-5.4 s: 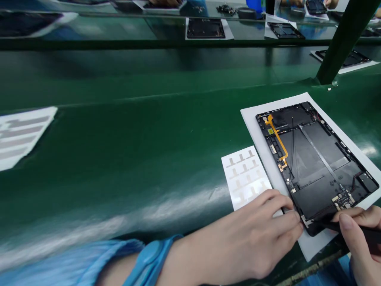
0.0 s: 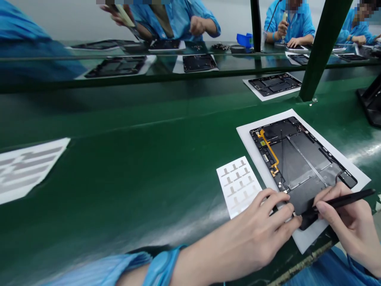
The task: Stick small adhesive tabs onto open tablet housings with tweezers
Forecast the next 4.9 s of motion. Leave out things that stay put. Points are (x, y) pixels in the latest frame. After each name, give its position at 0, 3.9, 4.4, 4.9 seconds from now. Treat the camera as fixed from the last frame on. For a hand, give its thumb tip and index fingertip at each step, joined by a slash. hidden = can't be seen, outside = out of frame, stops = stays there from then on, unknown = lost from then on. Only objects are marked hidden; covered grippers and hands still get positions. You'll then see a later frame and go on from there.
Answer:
black tweezers: (341, 202) (356, 171) hidden hidden
open tablet housing on white sheet: hidden (280, 153) (298, 163) (298, 163)
left hand: (289, 227)/(302, 222) (306, 185)/(333, 228) (242, 203)/(252, 187) (255, 207)/(276, 193)
right hand: (318, 202)/(319, 213) (332, 164)/(330, 169) unknown

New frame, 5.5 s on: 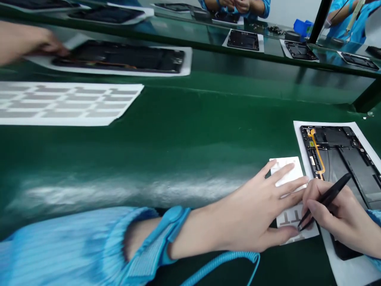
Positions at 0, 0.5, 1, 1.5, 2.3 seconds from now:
black tweezers: (325, 201) (323, 199) (320, 197) (368, 207) outside
small grey adhesive tab: (297, 218) (297, 218) (298, 220) (319, 247) (336, 245)
left hand: (298, 234)/(310, 200) (298, 234)/(309, 197) (297, 232)/(309, 198) (288, 219)/(309, 188) (318, 245)/(331, 253)
right hand: (305, 202)/(310, 219) (304, 199)/(311, 218) (299, 198)/(309, 215) (348, 214)/(345, 230) (368, 238)/(371, 259)

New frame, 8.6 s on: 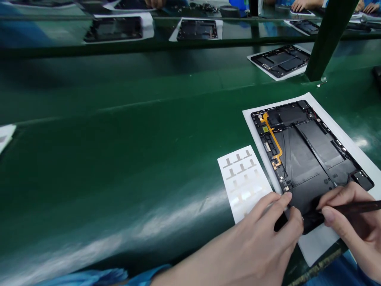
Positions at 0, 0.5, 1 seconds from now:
black tweezers: (351, 209) (361, 200) outside
left hand: (292, 238)/(293, 228) (294, 241)/(296, 228) (275, 130)/(279, 115)
right hand: (323, 206)/(325, 215) (329, 201)/(331, 206) (347, 189)/(346, 198)

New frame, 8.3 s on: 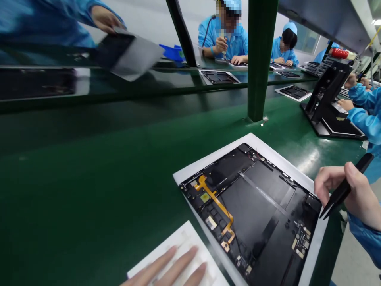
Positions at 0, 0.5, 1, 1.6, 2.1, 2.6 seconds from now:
black tweezers: (346, 186) (266, 221) (219, 264) outside outside (301, 254)
right hand: (342, 161)/(317, 201) (252, 221)/(260, 230) outside outside outside (294, 267)/(298, 276)

